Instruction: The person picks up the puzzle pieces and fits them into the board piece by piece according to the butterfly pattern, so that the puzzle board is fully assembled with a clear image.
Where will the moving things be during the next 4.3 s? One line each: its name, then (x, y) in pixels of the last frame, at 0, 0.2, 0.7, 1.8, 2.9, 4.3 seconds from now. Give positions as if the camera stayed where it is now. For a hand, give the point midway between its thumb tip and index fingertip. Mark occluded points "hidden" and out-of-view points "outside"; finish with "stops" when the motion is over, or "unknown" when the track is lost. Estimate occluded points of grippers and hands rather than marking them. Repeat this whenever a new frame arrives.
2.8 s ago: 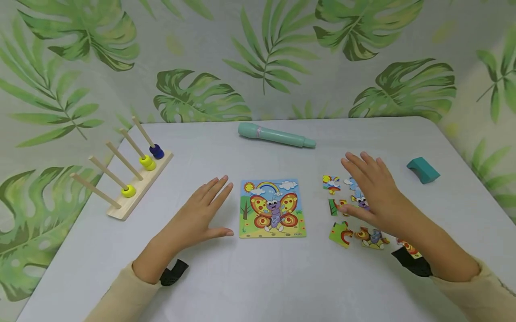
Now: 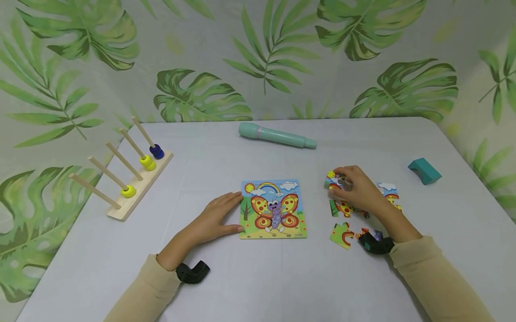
puzzle piece with yellow sun: (334, 180) (330, 174) (280, 176) (254, 191) stops
right hand: (333, 181) (329, 174) (281, 180) (255, 193) (258, 189) (367, 178)

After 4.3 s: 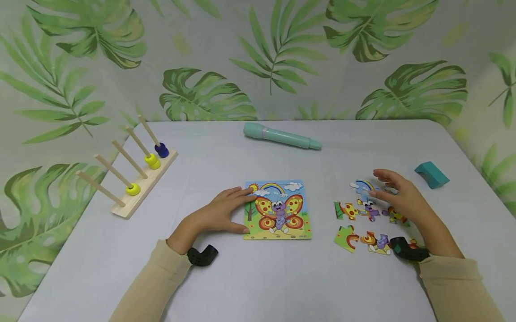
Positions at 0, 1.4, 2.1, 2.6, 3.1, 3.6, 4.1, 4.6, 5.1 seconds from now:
puzzle piece with rainbow: (363, 187) (368, 182) (321, 170) (275, 192) stops
right hand: (373, 180) (373, 182) (326, 174) (281, 193) stops

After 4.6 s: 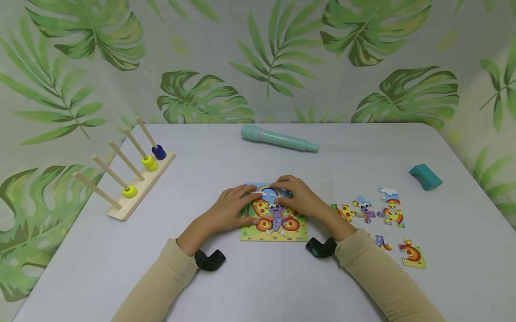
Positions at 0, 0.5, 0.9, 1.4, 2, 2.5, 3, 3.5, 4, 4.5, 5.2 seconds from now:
puzzle piece with cloud and wing tip: (389, 194) (389, 194) (389, 194) (389, 194) (389, 194) (390, 195) (394, 193) (367, 182) (299, 185) (291, 193) (291, 193)
right hand: (275, 193) (276, 192) (299, 180) (379, 180) (393, 192) (391, 195) (393, 194) (366, 183) (298, 188) (290, 194) (289, 195)

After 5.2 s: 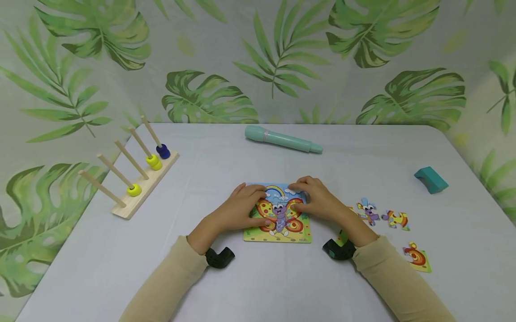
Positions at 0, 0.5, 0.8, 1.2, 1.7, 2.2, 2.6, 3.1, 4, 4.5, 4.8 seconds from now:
left hand: (273, 208) (287, 211) (287, 211) (288, 216) (273, 211) (257, 217) unknown
right hand: (292, 196) (293, 197) (293, 196) (293, 196) (293, 196) (293, 196) (296, 189) (335, 190) (348, 211) stops

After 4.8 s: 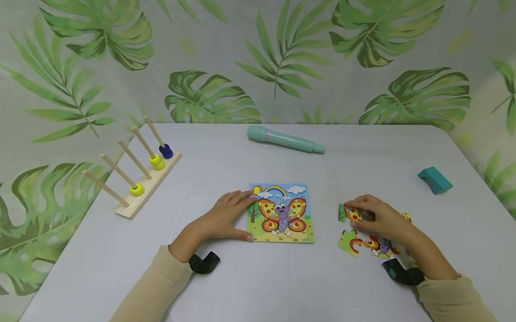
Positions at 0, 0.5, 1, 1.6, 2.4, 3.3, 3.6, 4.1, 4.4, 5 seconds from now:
puzzle piece with tree and spotted wing: (350, 213) (336, 205) (277, 209) (263, 210) stops
right hand: (349, 214) (336, 206) (278, 210) (264, 211) (264, 210) (268, 205) (269, 205) (270, 203) (279, 197) (357, 198)

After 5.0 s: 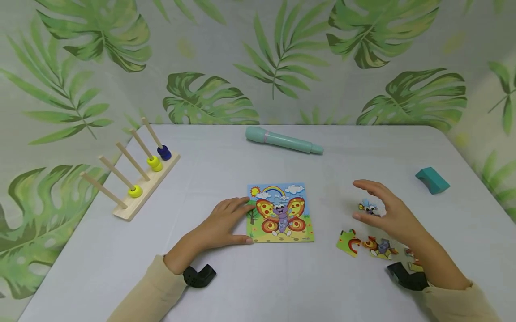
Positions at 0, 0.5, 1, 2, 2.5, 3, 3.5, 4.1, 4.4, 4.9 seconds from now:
puzzle piece with purple butterfly face: (368, 209) (368, 209) (370, 212) (373, 208) (349, 206) (292, 206) (282, 209) stops
right hand: (355, 199) (368, 201) (368, 206) (369, 206) (345, 204) (287, 204) (278, 208) stops

